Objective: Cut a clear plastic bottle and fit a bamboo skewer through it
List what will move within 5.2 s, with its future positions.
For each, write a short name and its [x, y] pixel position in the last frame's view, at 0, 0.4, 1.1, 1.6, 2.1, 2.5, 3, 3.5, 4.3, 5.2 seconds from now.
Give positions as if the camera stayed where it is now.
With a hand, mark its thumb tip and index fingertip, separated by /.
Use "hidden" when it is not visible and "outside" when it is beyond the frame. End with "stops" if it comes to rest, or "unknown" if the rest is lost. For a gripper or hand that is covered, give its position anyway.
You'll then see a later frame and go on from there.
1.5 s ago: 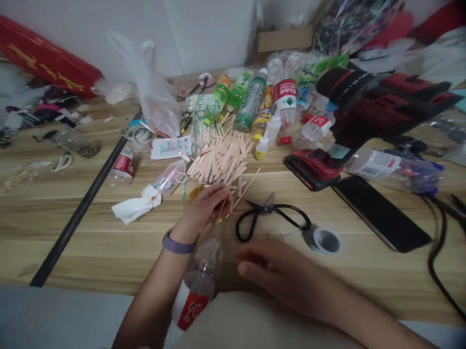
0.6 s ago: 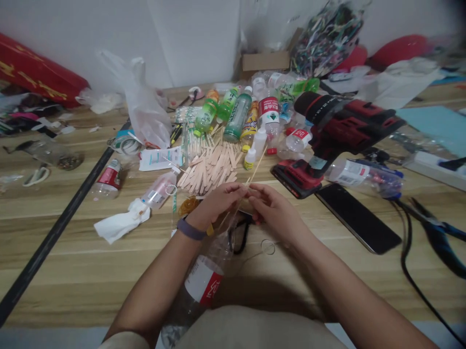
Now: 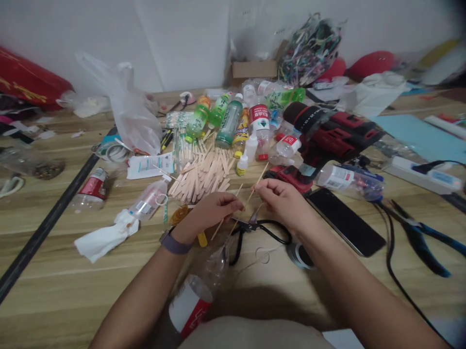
thin bamboo skewer: [248, 200] [245, 201] [239, 209] [242, 212] [242, 214] [240, 212] stops
left hand: [243, 204]/[242, 215] [246, 201]/[242, 211] [242, 205]/[240, 210] [237, 213]/[236, 220] [242, 218]/[242, 222] [238, 205]/[236, 218] [236, 208]/[234, 217] [238, 209]/[236, 224] [233, 208]/[233, 218] [241, 213]/[237, 221]
right hand: [250, 184]/[254, 193] [245, 190]/[249, 199] [249, 212]/[250, 221] [246, 226]/[243, 229] [242, 209]/[243, 215] [238, 202]/[238, 208] [252, 207]/[249, 217] [235, 207]/[233, 217] [241, 222]/[238, 229] [243, 208]/[242, 213]

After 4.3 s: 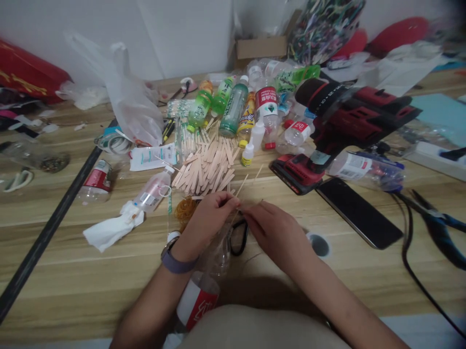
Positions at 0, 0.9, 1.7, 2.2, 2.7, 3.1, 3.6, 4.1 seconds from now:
left hand: [239, 199]/[238, 209] [247, 204]/[243, 212] [237, 204]/[242, 207] [240, 205]/[243, 207] [249, 204]/[244, 206] [250, 206]/[245, 209] [243, 219]/[245, 223] [251, 216]/[253, 221]
right hand: [247, 214]/[244, 221] [249, 199]/[248, 204] [246, 200]/[247, 206] [244, 199]/[245, 206] [250, 204]/[246, 204] [256, 202]/[259, 211] [233, 174]/[233, 178] [227, 176]/[227, 178]

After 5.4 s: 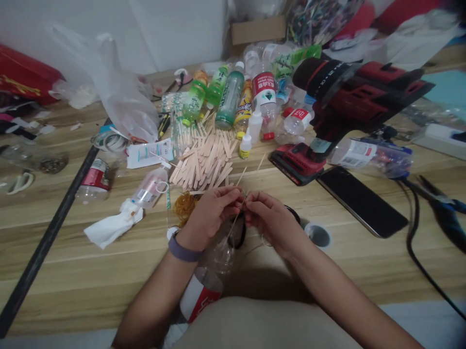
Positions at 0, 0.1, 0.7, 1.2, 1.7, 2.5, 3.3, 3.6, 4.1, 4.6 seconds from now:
thin bamboo skewer: [244, 200] [243, 199] [246, 196] [244, 199] [238, 201] stops
short piece of thin metal wire: [245, 197] [244, 196] [242, 187] [234, 185] [244, 188] [244, 183] [246, 180] [247, 180] [243, 188] [239, 191]
left hand: [245, 191]/[244, 192] [246, 190]/[244, 196] [245, 184]/[239, 188] [247, 187]/[247, 191] [239, 187]/[244, 190] [240, 192]/[246, 194] [237, 190]/[240, 181] [238, 191]/[243, 183] [238, 193]/[244, 194] [238, 188]/[237, 194]
right hand: [242, 203]/[248, 206] [242, 204]/[246, 207] [265, 196]/[266, 199] [252, 195]/[257, 198] [251, 192]/[254, 199] [247, 189]/[247, 192] [255, 185]/[257, 191] [256, 183]/[256, 189] [246, 190]/[245, 194] [242, 196]/[239, 194]

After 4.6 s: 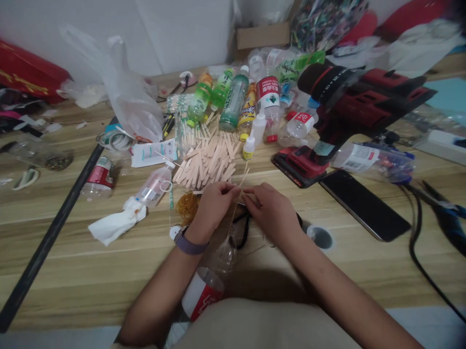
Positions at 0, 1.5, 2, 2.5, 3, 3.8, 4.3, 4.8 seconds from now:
right hand: [245, 196]/[242, 195] [244, 188]/[238, 189] [246, 187]/[242, 189] [249, 191]/[248, 196] [246, 186]/[241, 189] [242, 184]/[241, 192] [241, 185]/[238, 185] [250, 191]/[246, 191]

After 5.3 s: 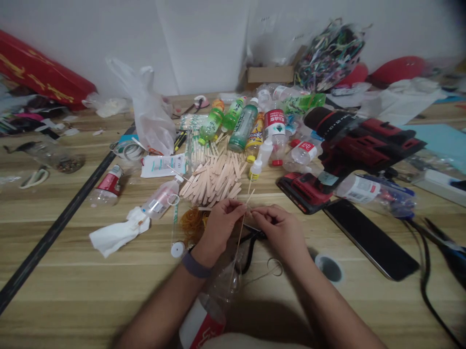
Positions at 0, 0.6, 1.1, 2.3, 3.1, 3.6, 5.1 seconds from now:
thin bamboo skewer: [243, 219] [245, 219] [245, 220] [247, 227] [247, 226] [249, 234] [249, 237]
short piece of thin metal wire: [248, 208] hidden hidden hidden hidden hidden [259, 218]
left hand: [251, 206]/[243, 208] [252, 206]/[245, 208] [254, 206]/[239, 210] [243, 212]/[248, 212] [245, 211]/[250, 212] [234, 199]/[233, 203] [247, 230]/[245, 222]
right hand: [252, 213]/[249, 217] [252, 204]/[247, 201] [247, 209]/[243, 205] [246, 214]/[240, 217] [252, 216]/[244, 212] unknown

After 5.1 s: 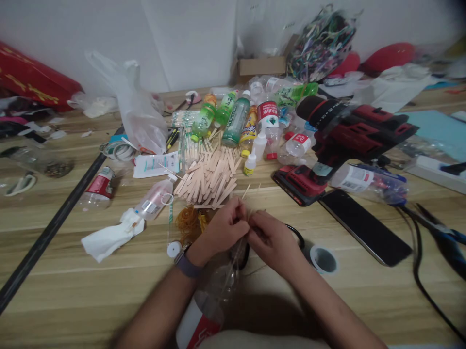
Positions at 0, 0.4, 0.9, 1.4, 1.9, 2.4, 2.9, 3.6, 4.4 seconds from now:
clear plastic bottle with red and white label: [205, 309] [206, 308] [206, 301] [208, 300] [209, 301] [210, 302] [211, 300] [214, 298] [213, 296]
thin bamboo skewer: [245, 233] [248, 230] [250, 232] [251, 233] [252, 235] [254, 238] stops
left hand: [243, 226]/[241, 218] [250, 225]/[240, 217] [242, 226]/[246, 236] [240, 229]/[244, 239] [247, 232]/[246, 239] [248, 234]/[248, 240] stops
right hand: [250, 230]/[259, 238] [251, 228]/[260, 236] [259, 233]/[263, 242] [260, 235]/[262, 243] [261, 236]/[266, 247] [256, 235]/[266, 249] [260, 240]/[265, 251] [257, 237]/[260, 253] [261, 233]/[260, 248]

